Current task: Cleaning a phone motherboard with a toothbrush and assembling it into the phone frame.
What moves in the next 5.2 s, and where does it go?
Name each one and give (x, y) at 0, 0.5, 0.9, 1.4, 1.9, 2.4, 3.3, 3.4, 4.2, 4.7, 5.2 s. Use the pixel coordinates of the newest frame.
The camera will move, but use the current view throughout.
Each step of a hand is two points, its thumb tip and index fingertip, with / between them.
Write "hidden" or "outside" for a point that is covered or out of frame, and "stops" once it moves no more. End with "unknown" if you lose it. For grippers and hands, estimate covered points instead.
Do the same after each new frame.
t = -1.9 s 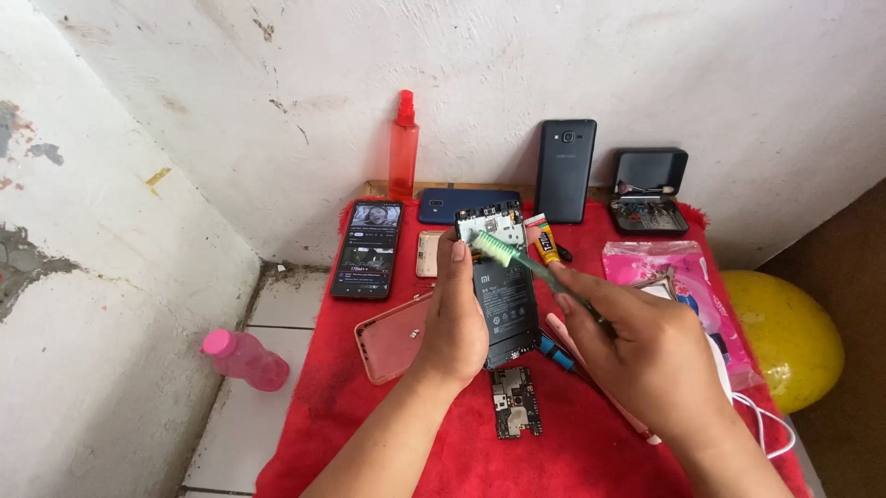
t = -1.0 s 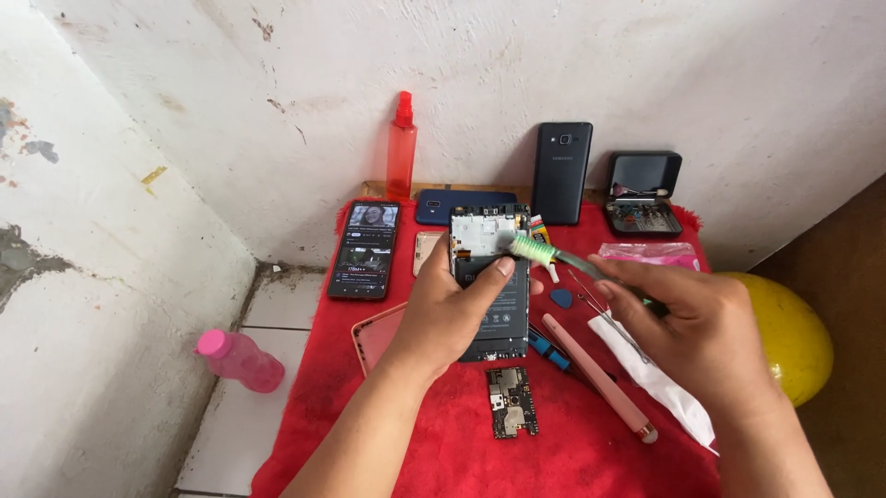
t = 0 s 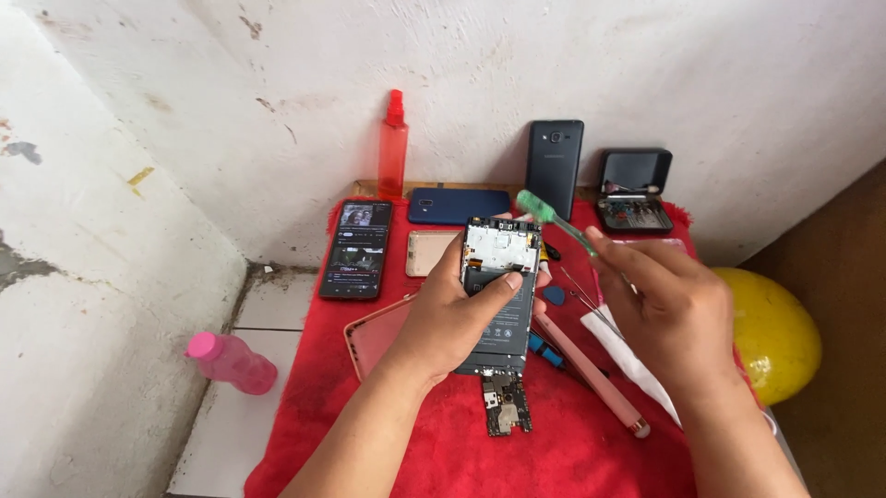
opened phone frame with battery: (497, 295) (500, 295) (485, 288) (503, 292) (495, 290) (521, 308) (526, 308) (530, 309) (497, 292) (476, 289) (482, 292)
green toothbrush: (581, 239) (565, 255) (585, 248) (644, 231) (602, 256) (624, 287) (711, 232) (720, 218) (602, 243) (591, 304) (646, 335)
left hand: (519, 275)/(519, 237) (519, 274)/(515, 233) (505, 263)/(495, 215) (523, 279)/(519, 216) (517, 270)/(515, 228) (543, 300)/(542, 253) (553, 294)/(546, 261) (556, 293)/(549, 264) (520, 269)/(510, 240) (467, 230)/(504, 243) (444, 228)/(511, 243)
right hand: (602, 258)/(595, 237) (580, 280)/(568, 252) (604, 272)/(591, 244) (655, 257)/(662, 233) (607, 277)/(611, 259) (599, 289)/(584, 266) (650, 261)/(638, 215) (704, 244)/(641, 238) (598, 265)/(591, 234) (586, 297)/(589, 301) (521, 452)/(497, 370)

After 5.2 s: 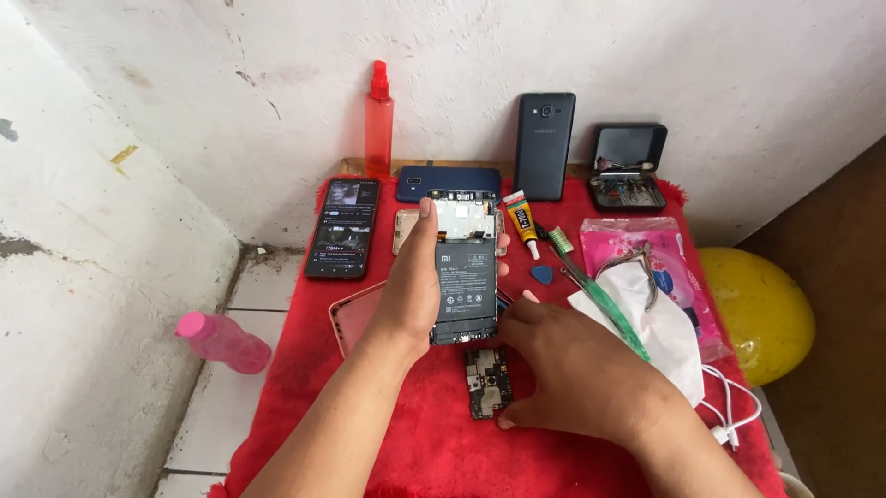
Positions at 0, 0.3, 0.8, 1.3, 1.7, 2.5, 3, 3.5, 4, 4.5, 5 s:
opened phone frame with battery: (464, 267) (455, 261) (467, 271) (498, 283) (473, 273) (514, 302) (522, 313) (537, 309) stops
phone motherboard: (487, 383) (485, 393) (570, 314) (568, 290) (539, 261) (578, 231) (610, 203) (574, 234) (564, 249) (550, 260) (547, 259)
left hand: (423, 201)/(495, 217) (408, 195)/(484, 209) (414, 204)/(492, 217) (556, 288)/(519, 239) (528, 264)/(498, 223) (461, 226)/(542, 247) (481, 253)/(547, 260) (504, 249)/(568, 262) (496, 245)/(575, 265) (477, 241)/(554, 257) (475, 247)/(544, 251)
right hand: (502, 427)/(481, 346) (499, 421)/(482, 368) (583, 294)/(574, 273) (560, 265)/(552, 248) (566, 256)/(551, 234) (610, 233)/(610, 217) (646, 213)/(646, 199) (613, 229)/(615, 214) (600, 237)/(597, 227) (584, 244)/(582, 231) (580, 242)/(576, 234)

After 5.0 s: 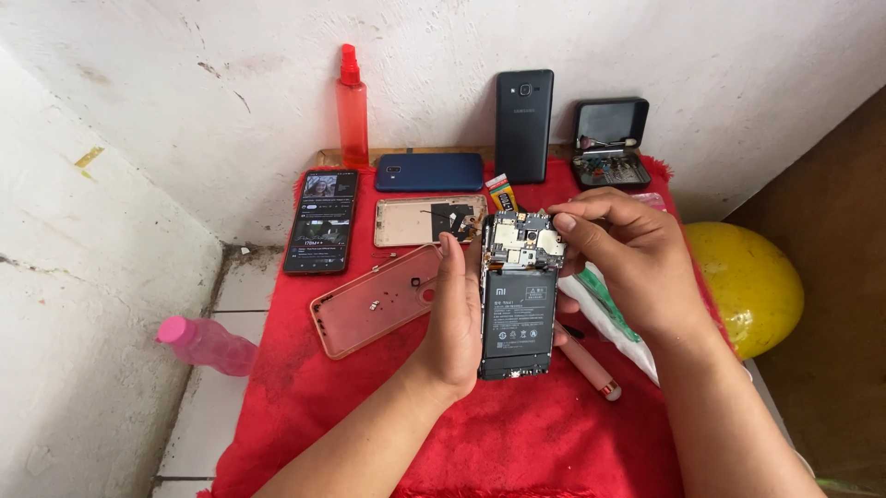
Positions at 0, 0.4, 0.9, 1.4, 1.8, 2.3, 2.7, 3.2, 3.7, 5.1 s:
opened phone frame with battery: (519, 297) (519, 299) (518, 298) (515, 298) (513, 297) (512, 297) (509, 291) (502, 279) (490, 283) (499, 284)
phone motherboard: (526, 241) (523, 244) (522, 243) (521, 244) (520, 246) (523, 248) (518, 243) (511, 246) (498, 256) (507, 253)
left hand: (449, 232)/(522, 232) (447, 225)/(525, 227) (446, 230)/(527, 228) (450, 226)/(528, 229) (458, 225)/(543, 235) (452, 226)/(545, 246) (494, 228)/(532, 232) (472, 231)/(505, 226) (480, 240)/(501, 238) (490, 251)/(504, 238)
right hand: (559, 221)/(555, 213) (556, 225)/(552, 216) (548, 230)/(550, 212) (549, 227)/(554, 207) (547, 232)/(553, 212) (549, 234)/(554, 214) (550, 235)/(563, 193) (540, 238)/(541, 224) (531, 256)/(510, 244) (532, 249)/(525, 227)

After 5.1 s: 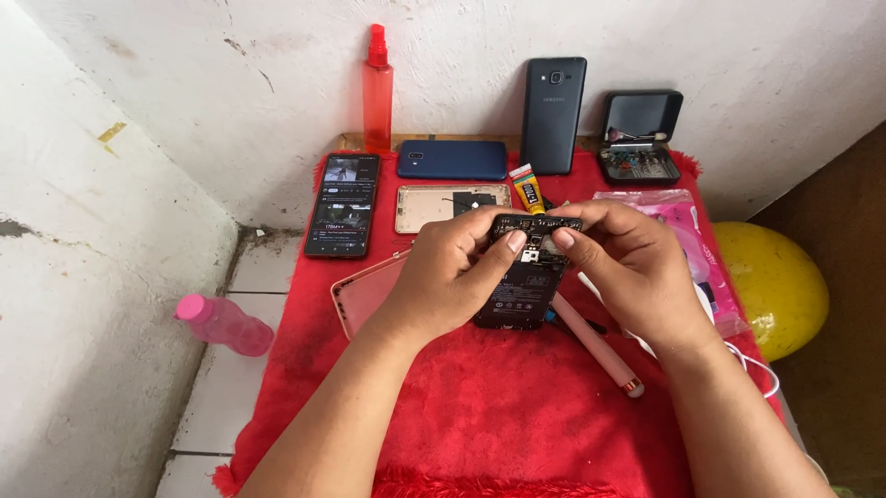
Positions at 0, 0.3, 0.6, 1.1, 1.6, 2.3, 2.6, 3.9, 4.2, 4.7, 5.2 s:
opened phone frame with battery: (525, 271) (519, 271) (519, 270) (548, 270) (576, 258) (568, 258) (569, 265) (456, 170) (454, 164) (495, 180) (536, 207)
phone motherboard: (534, 241) (529, 239) (529, 239) (546, 229) (581, 215) (574, 225) (576, 216) (407, 158) (401, 179) (445, 193) (487, 209)
thin metal pry tool: hidden hidden hidden hidden hidden hidden hidden hidden (594, 226) (643, 220) (591, 247)
left hand: (520, 237)/(533, 225) (508, 242)/(525, 224) (501, 246)/(518, 229) (526, 236)/(536, 212) (532, 253)/(545, 190) (527, 241)/(530, 194) (552, 266)/(550, 203) (402, 167)/(412, 156) (409, 182)/(409, 171) (455, 203)/(451, 134) (495, 223)/(506, 151)
right hand: (560, 238)/(552, 215) (556, 246)/(544, 220) (554, 249)/(551, 231) (534, 247)/(553, 210) (571, 225)/(592, 198) (565, 233)/(598, 203) (564, 224)/(584, 192) (604, 237)/(604, 242) (603, 230)/(610, 221) (585, 228)/(601, 216) (539, 251)/(557, 248)

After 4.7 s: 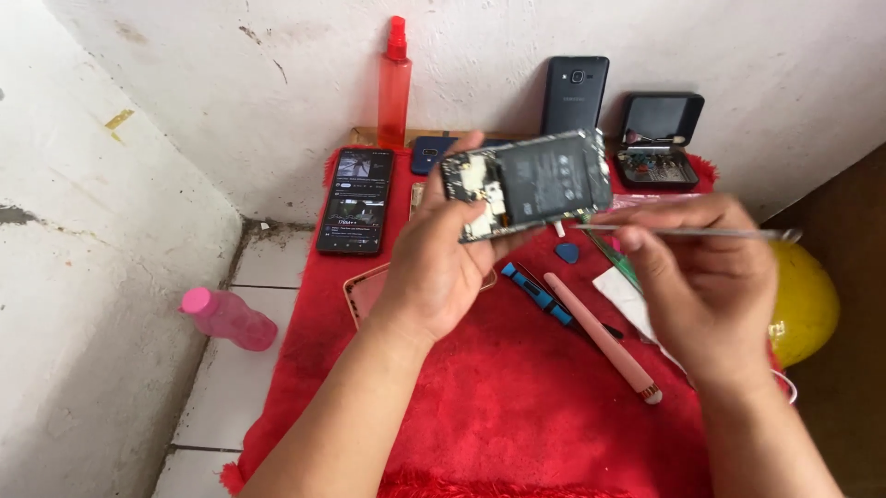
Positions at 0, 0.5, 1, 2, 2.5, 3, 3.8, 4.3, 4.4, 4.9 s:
opened phone frame with battery: (526, 184) (569, 213) (571, 211) (571, 220) (505, 177) (539, 189) (560, 201) stops
phone motherboard: (473, 195) (518, 213) (517, 213) (525, 219) (455, 194) (489, 209) (511, 218) (511, 218) (513, 217) (503, 220)
thin metal pry tool: (685, 231) (629, 257) (620, 261) (628, 241) hidden hidden hidden hidden hidden hidden
left hand: (484, 206)/(481, 135) (526, 228)/(539, 154) (521, 234)/(540, 156) (528, 237)/(553, 165) (463, 204)/(446, 146) (500, 218)/(479, 156) (522, 235)/(507, 168) (523, 236)/(509, 170) (524, 235)/(515, 174) (514, 231)/(497, 166)
right hand: (622, 237)/(640, 225) (573, 259)/(593, 257) (568, 262)/(581, 258) (576, 255)/(578, 245) (651, 255)/(629, 263) (539, 264)/(546, 250) (552, 264)/(548, 262) (544, 266)/(550, 246) (544, 266)/(546, 252) (551, 270)/(555, 271)

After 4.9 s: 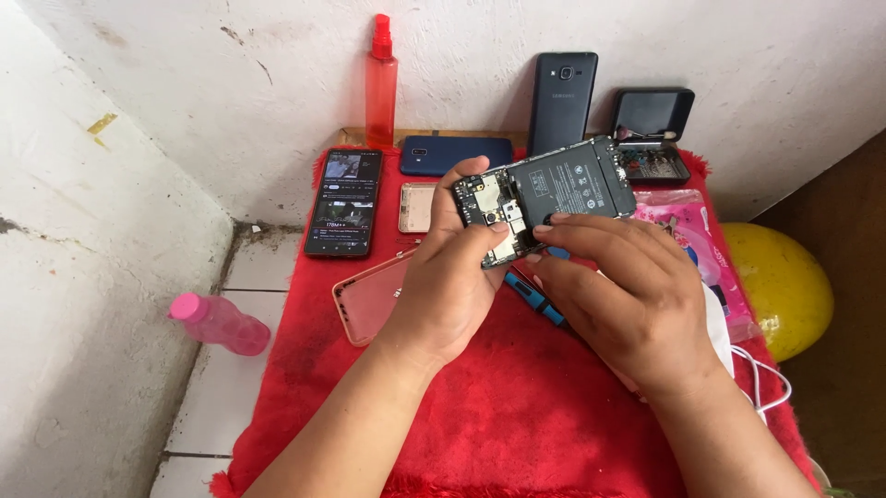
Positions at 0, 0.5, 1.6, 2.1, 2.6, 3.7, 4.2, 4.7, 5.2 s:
opened phone frame with battery: (543, 198) (546, 199) (546, 160) (554, 167) (534, 169) (534, 178) (532, 176) (523, 180) (533, 201)
phone motherboard: (490, 217) (490, 217) (500, 221) (517, 233) (508, 238) (511, 242) (510, 242) (502, 243) (500, 258)
left hand: (501, 228)/(483, 163) (500, 227)/(483, 162) (522, 227)/(479, 182) (546, 235)/(519, 165) (530, 242)/(496, 174) (533, 244)/(509, 178) (536, 247)/(504, 179) (527, 245)/(503, 186) (532, 261)/(527, 193)
right hand: (539, 268)/(543, 269) (535, 270)/(530, 262) (558, 236)/(560, 203) (565, 234)/(563, 201) (551, 238)/(544, 196) (551, 244)/(543, 204) (543, 243)/(544, 200) (541, 245)/(531, 201) (584, 212)/(576, 191)

